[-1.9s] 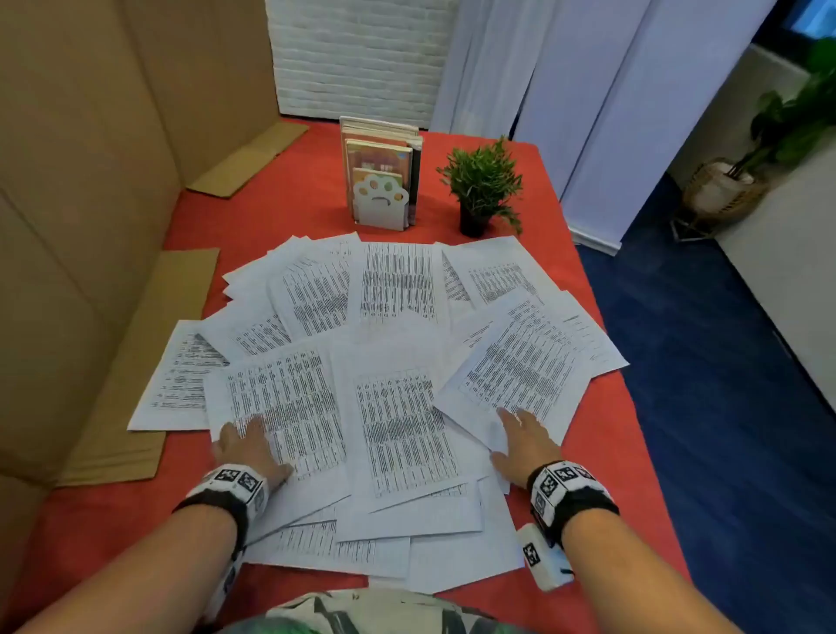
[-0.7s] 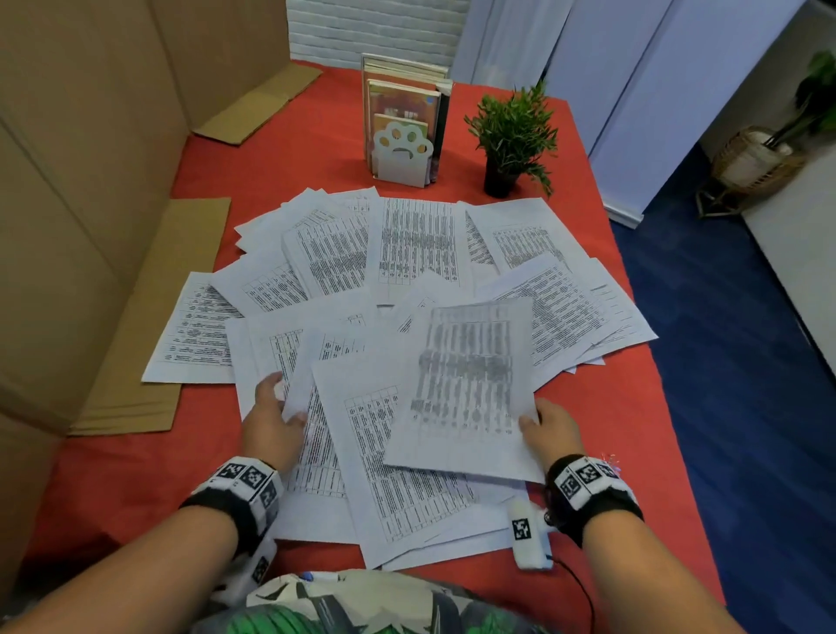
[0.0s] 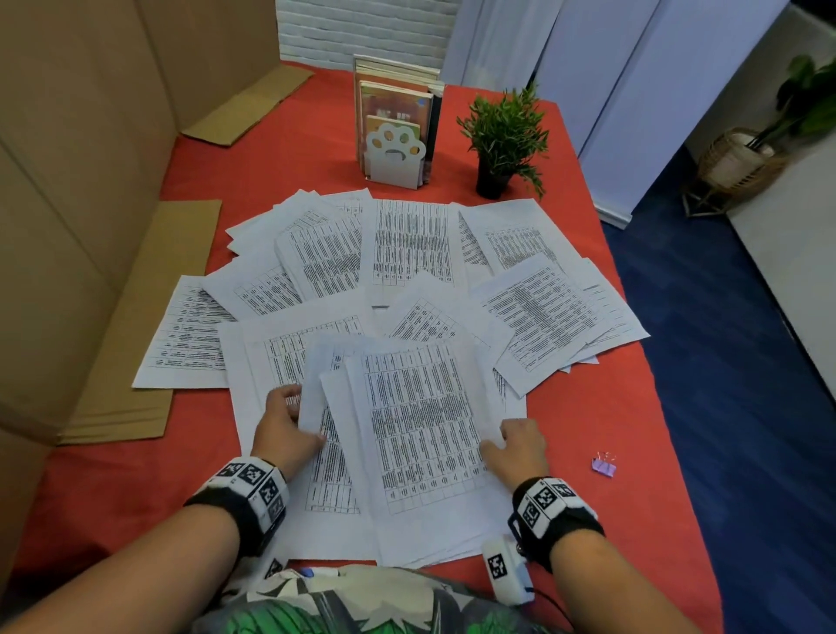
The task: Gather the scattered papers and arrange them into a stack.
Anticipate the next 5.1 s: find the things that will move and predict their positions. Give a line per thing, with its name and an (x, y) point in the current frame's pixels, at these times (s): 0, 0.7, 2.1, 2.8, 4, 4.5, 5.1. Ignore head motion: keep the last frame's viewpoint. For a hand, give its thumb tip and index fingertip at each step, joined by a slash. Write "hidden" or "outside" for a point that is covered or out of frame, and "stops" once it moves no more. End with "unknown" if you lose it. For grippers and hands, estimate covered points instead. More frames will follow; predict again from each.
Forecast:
stack of printed papers: (411, 438) (377, 413) (242, 350) (386, 419) (299, 390) (345, 406) (365, 340)
stack of printed papers: (408, 264) (408, 264) (408, 264) (408, 264) (388, 263) (363, 264) (335, 218)
left hand: (324, 434)/(302, 391) (274, 417)/(259, 414) (166, 372)/(157, 368) (341, 411)/(334, 388) (248, 411)/(249, 391) (303, 404)/(287, 395) (299, 341)/(297, 316)
right hand: (483, 440)/(501, 449) (483, 432)/(491, 435) (494, 390)/(496, 368) (460, 421)/(453, 401) (441, 386)/(425, 355) (431, 393)/(433, 382) (419, 352)/(427, 324)

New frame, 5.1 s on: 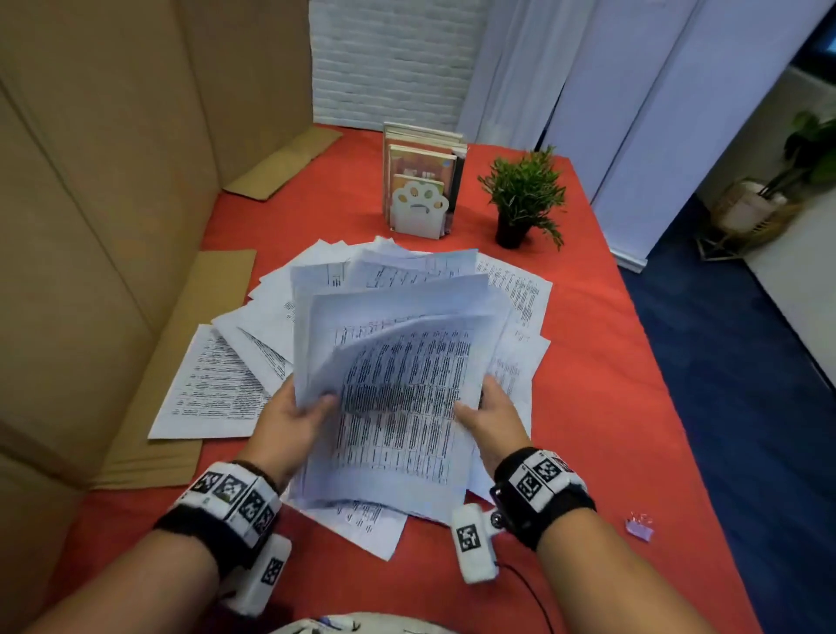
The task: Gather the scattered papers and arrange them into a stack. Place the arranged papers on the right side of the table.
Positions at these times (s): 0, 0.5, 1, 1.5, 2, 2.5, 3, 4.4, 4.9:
stack of printed papers: (396, 392) (406, 383) (402, 384) (401, 379) (372, 329) (347, 412) (385, 405) (609, 396) (609, 396)
stack of printed papers: (392, 275) (392, 275) (392, 275) (392, 275) (392, 275) (444, 343) (398, 297) (377, 375) (358, 379)
left hand: (333, 393)/(332, 368) (363, 385)/(327, 350) (328, 324)/(333, 327) (355, 400)/(336, 349) (334, 367)/(322, 349) (301, 435)/(297, 418) (342, 422)/(332, 405) (258, 415)/(226, 407) (263, 430)/(256, 390)
right hand: (448, 405)/(455, 376) (465, 407)/(477, 354) (476, 373)/(476, 313) (453, 387)/(463, 359) (452, 403)/(447, 395) (509, 435)/(489, 394) (455, 407)/(458, 388) (493, 396)/(496, 363) (481, 397)/(464, 362)

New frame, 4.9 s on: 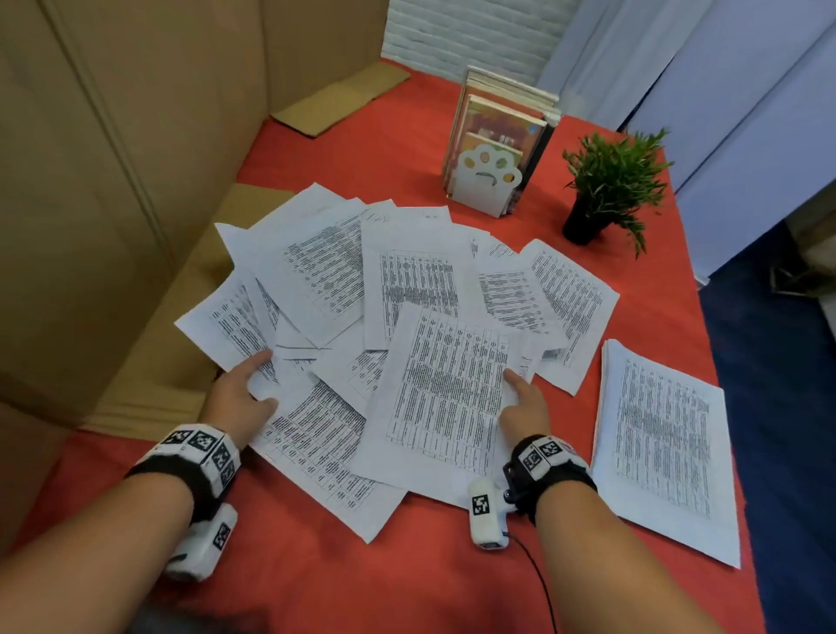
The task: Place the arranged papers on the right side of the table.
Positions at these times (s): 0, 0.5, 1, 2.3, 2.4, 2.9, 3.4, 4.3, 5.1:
stack of printed papers: (385, 366) (388, 423) (412, 440) (404, 424) (410, 423) (421, 432) (414, 441) stops
left hand: (272, 402)/(271, 355) (254, 509)/(260, 450) (325, 395)/(325, 354) (293, 398)/(302, 384) (302, 397)/(305, 366) (289, 444)/(274, 403) (251, 407)/(235, 427) (294, 442)/(286, 434) (286, 438)/(286, 391)
right hand: (521, 416)/(507, 370) (533, 489)/(528, 434) (552, 488)/(557, 469) (524, 463)/(523, 456) (525, 469)/(539, 448) (566, 452)/(552, 422) (567, 468)/(558, 476) (535, 489)/(533, 482) (495, 438)/(506, 443)

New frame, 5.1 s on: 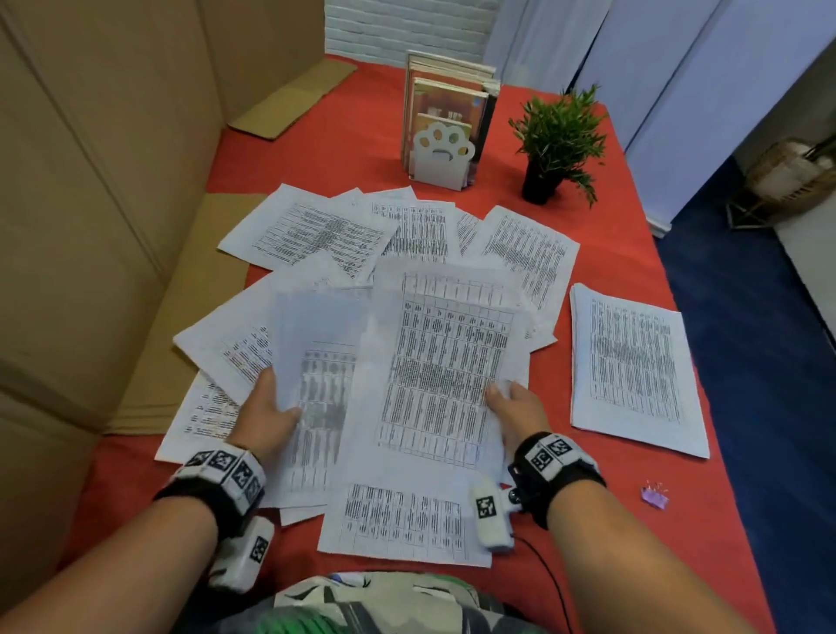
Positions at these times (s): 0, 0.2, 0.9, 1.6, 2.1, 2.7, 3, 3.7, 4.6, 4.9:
stack of printed papers: (411, 399) (413, 399) (340, 386) (352, 397) (326, 387) (440, 409) (466, 428) (498, 389) (513, 377) (525, 365)
left hand: (297, 408)/(290, 369) (336, 382)/(329, 368) (280, 398)/(261, 403) (295, 395)/(291, 379) (264, 395)/(267, 362) (366, 408)/(370, 377) (408, 409)/(405, 399) (282, 403)/(282, 374) (302, 423)/(302, 357) (220, 375)/(230, 374)
right hand: (482, 380)/(495, 388) (466, 389)/(467, 384) (496, 380)/(496, 351) (503, 354)/(505, 367) (543, 381)/(553, 356) (519, 400)/(521, 388) (522, 439)/(523, 418) (541, 407)/(547, 385) (553, 394)/(562, 375) (567, 389)/(571, 374)

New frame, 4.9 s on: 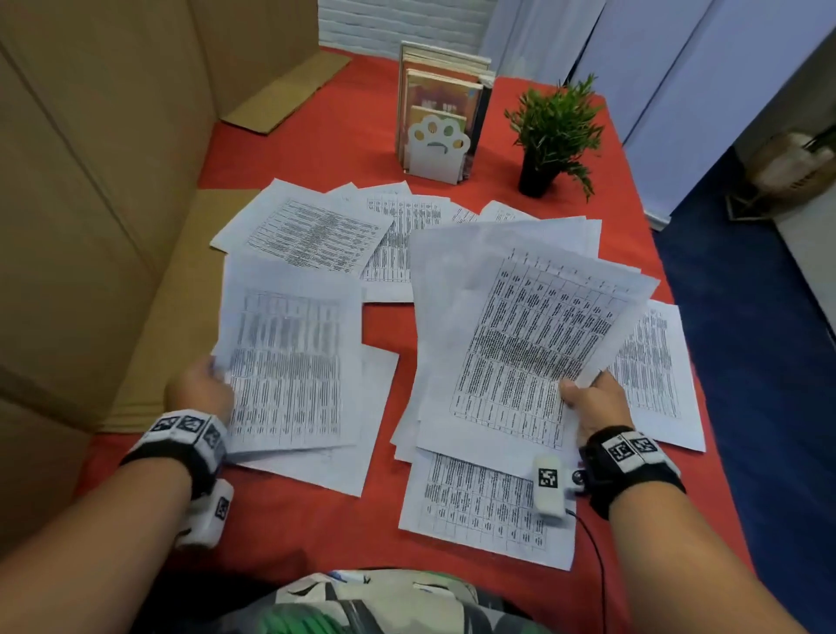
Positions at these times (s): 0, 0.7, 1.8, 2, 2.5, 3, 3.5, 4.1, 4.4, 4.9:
stack of printed papers: (520, 359) (456, 404) (389, 406) (404, 393) (421, 428) (420, 257) (433, 301) (434, 312) stops
left hand: (212, 372)/(222, 372) (322, 376)/(330, 347) (280, 337)/(284, 350) (302, 330)/(302, 346) (369, 391)/(357, 376) (369, 280)/(362, 248) (396, 315)/(355, 271) (319, 217)/(331, 226) (378, 278)/(329, 239) (337, 222)/(328, 220)
right hand: (561, 384)/(566, 369) (512, 420)/(513, 383) (496, 398)/(492, 385) (509, 392)/(508, 380) (490, 408)/(490, 404) (497, 297)/(510, 268) (476, 337)/(495, 287) (504, 298)/(557, 213) (507, 318)/(527, 235) (484, 343)/(482, 296)

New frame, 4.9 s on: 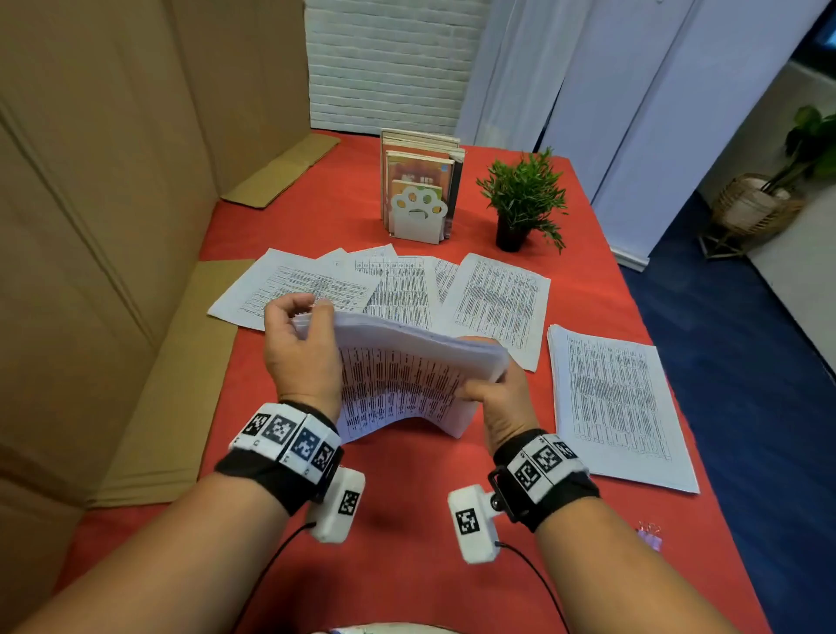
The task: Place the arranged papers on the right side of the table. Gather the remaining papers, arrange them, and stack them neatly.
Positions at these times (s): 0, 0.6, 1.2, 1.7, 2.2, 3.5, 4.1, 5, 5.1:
stack of printed papers: (408, 373) (399, 379) (387, 362) (397, 361) (413, 349) (618, 395) stops
loose bunch of printed sheets: (395, 290) (395, 290) (395, 290) (395, 290) (395, 290) (395, 290) (382, 273) (359, 347) (360, 352)
left hand: (320, 295)/(312, 294) (360, 387)/(341, 353) (349, 367)/(348, 356) (358, 389)/(354, 377) (395, 377)/(391, 361) (328, 378)/(317, 370) (338, 326)/(329, 327) (296, 453)/(259, 406) (301, 459)/(272, 402)
right hand: (461, 396)/(456, 352) (436, 391)/(441, 364) (450, 393)/(445, 396) (448, 387)/(443, 374) (479, 400)/(472, 391) (476, 398)/(464, 374) (495, 356)/(484, 344) (458, 361)/(478, 326) (463, 361)/(465, 337)

